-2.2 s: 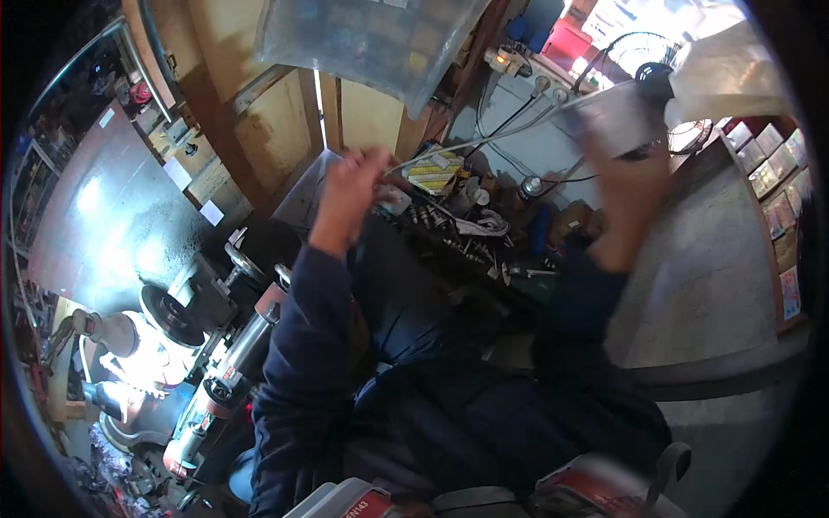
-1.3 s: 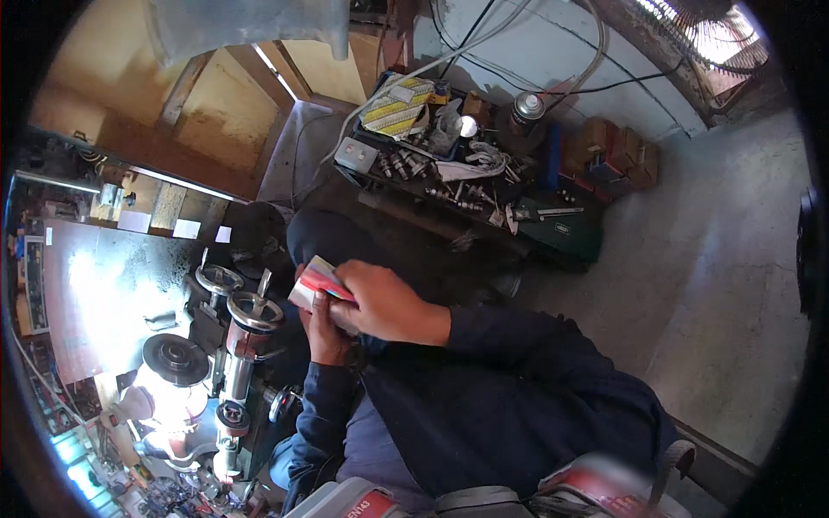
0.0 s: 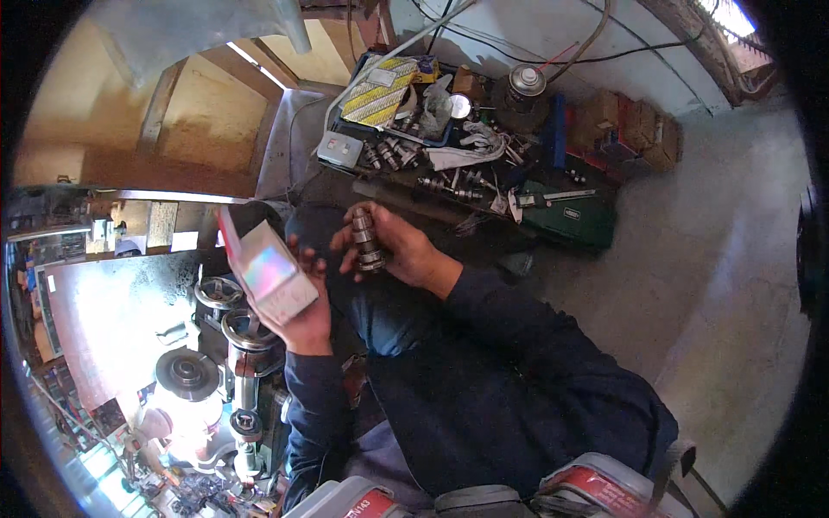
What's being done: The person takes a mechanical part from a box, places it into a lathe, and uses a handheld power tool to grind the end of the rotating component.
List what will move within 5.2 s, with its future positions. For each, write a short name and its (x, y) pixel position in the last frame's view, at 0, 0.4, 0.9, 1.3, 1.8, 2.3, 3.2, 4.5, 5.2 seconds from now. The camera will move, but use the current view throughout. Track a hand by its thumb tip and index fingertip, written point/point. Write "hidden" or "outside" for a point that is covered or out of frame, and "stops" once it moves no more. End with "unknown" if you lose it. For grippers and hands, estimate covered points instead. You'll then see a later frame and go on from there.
red and white cardboard box: (269, 269) (327, 194) (651, 152) (601, 191) (577, 195) stops
short steel camshaft with bearing: (367, 240) (485, 208) (593, 182) (553, 203) (327, 256) (333, 263) (328, 279) stops
white cloth rag: (468, 148) (468, 148) (468, 148) (468, 148) (468, 148) (529, 133) (571, 151) stops
flat yellow and white striped packet: (380, 92) (380, 92) (380, 92) (380, 92) (380, 92) (380, 92) (380, 92) (374, 94) (380, 68)
left hand: (245, 286)/(271, 240) (314, 249)/(308, 232) (359, 265)/(350, 246) (362, 267)/(357, 250) (325, 244)/(334, 237) (331, 252)/(334, 243) (310, 254)/(331, 267) (312, 260)/(331, 270) (316, 259)/(335, 269)
right hand: (377, 210)/(349, 213) (358, 222)/(374, 183) (627, 174)/(627, 159) (604, 197)/(585, 185) (368, 231)/(359, 206) (549, 148)/(552, 136) (432, 133)/(447, 105) (427, 101)/(413, 72) (413, 77)/(408, 56)

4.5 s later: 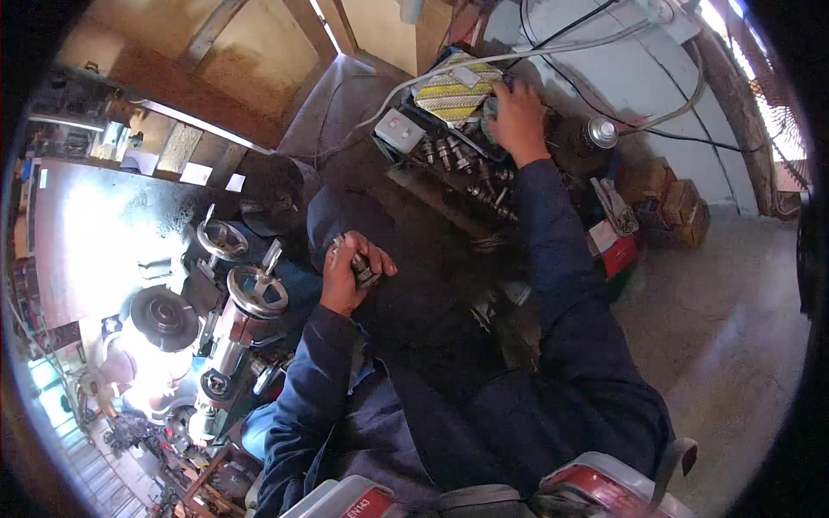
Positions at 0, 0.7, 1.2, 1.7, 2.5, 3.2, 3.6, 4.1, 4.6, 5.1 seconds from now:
short steel camshaft with bearing: (356, 263) (360, 261) (361, 263) (358, 263) (357, 263) (353, 264) (351, 257) (350, 247) (356, 245) (366, 258)
flat yellow and white striped packet: (456, 89) (467, 66) (477, 55) (474, 62) (468, 77) stops
roll of masking tape: hidden (480, 86) (483, 79) (485, 86) (475, 108) stops
left hand: (347, 235)/(362, 250) (352, 235)/(367, 251) (351, 237)/(368, 252) (347, 237)/(364, 252) (343, 234)/(363, 251) (339, 234)/(359, 251) (336, 239)/(357, 245) (335, 241)/(353, 226) (358, 247)/(354, 226) (369, 262)/(357, 237)
right hand: (498, 113)/(495, 82) (490, 86)/(492, 64) (493, 84)/(501, 68) (488, 89)/(498, 72) (518, 130)/(507, 113) (520, 151)/(513, 133) (413, 247)/(409, 237) (396, 276)/(400, 243) (368, 274)/(383, 230) (378, 280)/(386, 246)

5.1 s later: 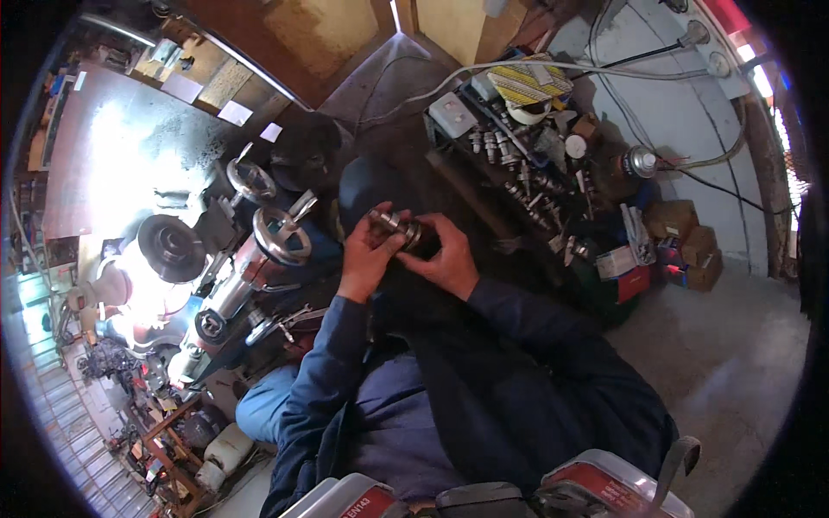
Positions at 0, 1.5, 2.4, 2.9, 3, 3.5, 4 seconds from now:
short steel camshaft with bearing: (396, 228) (379, 293) (398, 311) (401, 298) (400, 297) (399, 294) (403, 300)
roll of masking tape: (527, 111) (527, 111) (527, 111) (538, 97) (546, 97) (566, 97) (564, 137)
left hand: (398, 233)/(391, 206) (393, 308)/(349, 281) (391, 268)/(397, 275) (388, 258)/(406, 269) (380, 257)/(405, 271) (364, 257)/(406, 271) (399, 277)/(411, 270)
right hand: (404, 252)/(419, 221) (394, 311)/(372, 257) (510, 134)/(522, 125) (544, 99)/(552, 86) (550, 98)/(557, 83) (561, 117)/(571, 112) (517, 141)/(523, 136)

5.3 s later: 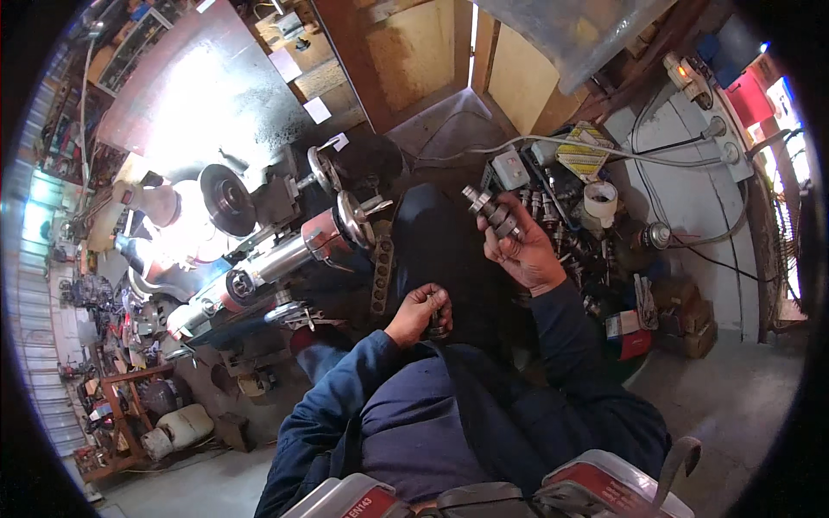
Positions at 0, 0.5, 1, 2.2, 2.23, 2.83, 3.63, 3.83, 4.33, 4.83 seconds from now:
short steel camshaft with bearing: (437, 320) (429, 320) (427, 320) (418, 330) (415, 331) (379, 339) (335, 346) (339, 347) (363, 334) (375, 333)
short steel camshaft: (494, 214) (469, 233) (469, 238) (462, 264) (457, 266) (376, 303) (318, 321) (326, 323) (346, 304) (359, 305)
left hand: (443, 291)/(445, 300) (437, 287)/(438, 297) (434, 286)/(436, 299) (418, 298)/(428, 312) (416, 299)/(426, 312) (393, 315)/(384, 287) (292, 316)/(310, 307) (305, 313)/(323, 308) (369, 313)/(340, 266) (385, 313)/(364, 270)
right hand: (510, 237)/(498, 194) (512, 253)/(467, 216) (512, 238)/(466, 227) (480, 225)/(451, 261) (474, 227)/(447, 263) (376, 286)/(383, 298) (356, 258)/(328, 208) (360, 257)/(341, 204) (348, 258)/(335, 220) (353, 258)/(332, 232)

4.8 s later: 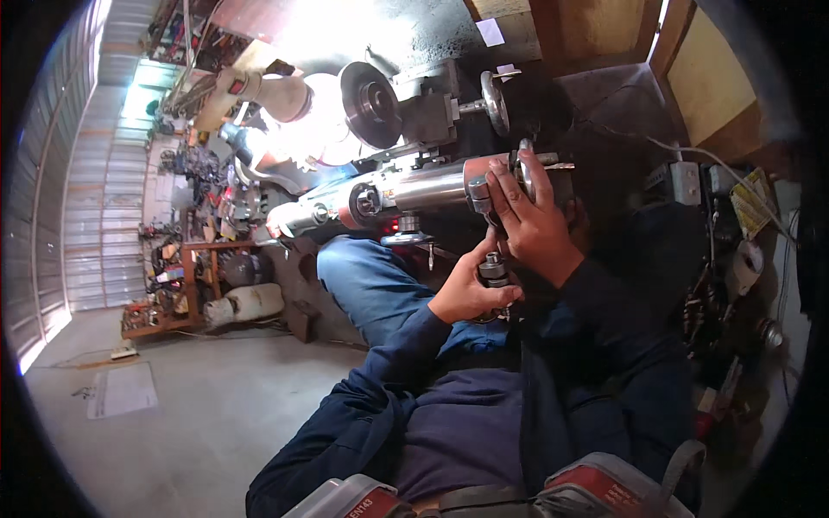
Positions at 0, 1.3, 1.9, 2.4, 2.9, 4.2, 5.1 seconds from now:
short steel camshaft with bearing: (499, 307) (421, 270) (426, 277) (437, 249) (437, 243) (433, 267) (382, 272)
short steel camshaft: (494, 269) (403, 238) (415, 249) (418, 220) (420, 218) (422, 236) (367, 246)
left hand: (519, 291)/(512, 231) (403, 239)/(412, 226) (404, 235)/(419, 239) (394, 208)/(405, 203) (397, 206)/(410, 202) (397, 232)/(418, 219) (351, 257)/(356, 236)
right hand: (506, 216)/(495, 180) (421, 197)/(412, 177) (446, 197)/(441, 172) (391, 170)/(404, 169) (389, 169)/(398, 168) (386, 177)/(395, 170) (400, 212)/(398, 214)

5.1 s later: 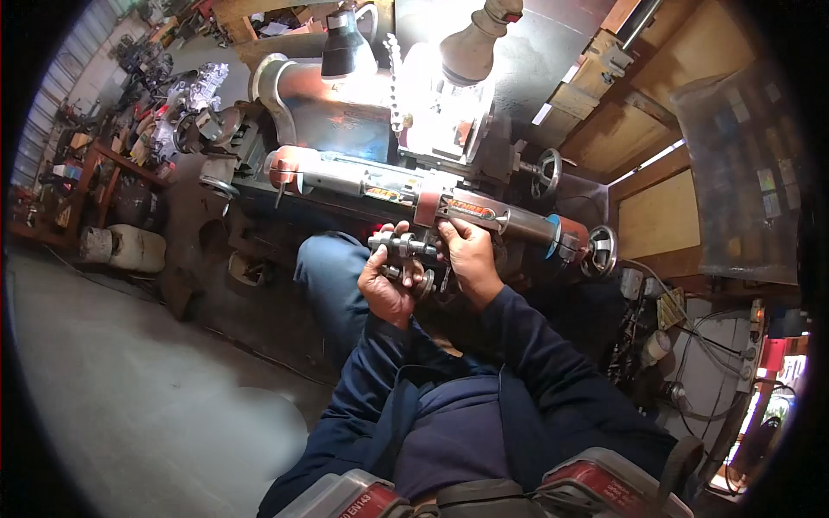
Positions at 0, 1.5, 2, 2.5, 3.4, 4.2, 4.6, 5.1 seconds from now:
short steel camshaft with bearing: (412, 278) (420, 284) (422, 284) (427, 286) (463, 287) (477, 267) stops
short steel camshaft: (403, 245) (406, 246) (409, 246) (412, 245) (469, 242) (473, 216) stops
left hand: (380, 249)/(391, 228) (389, 248)/(395, 230) (392, 249)/(399, 231) (394, 247)/(413, 233) (455, 238)/(472, 222) (466, 214)/(478, 211) (462, 214)/(475, 204) (464, 212)/(478, 214)
right hand: (441, 225)/(433, 224) (447, 220)/(445, 217) (442, 222)/(438, 219) (443, 222)/(438, 220) (476, 267)/(484, 239) (492, 235)/(495, 199) (502, 235)/(504, 213) (501, 235)/(506, 219)

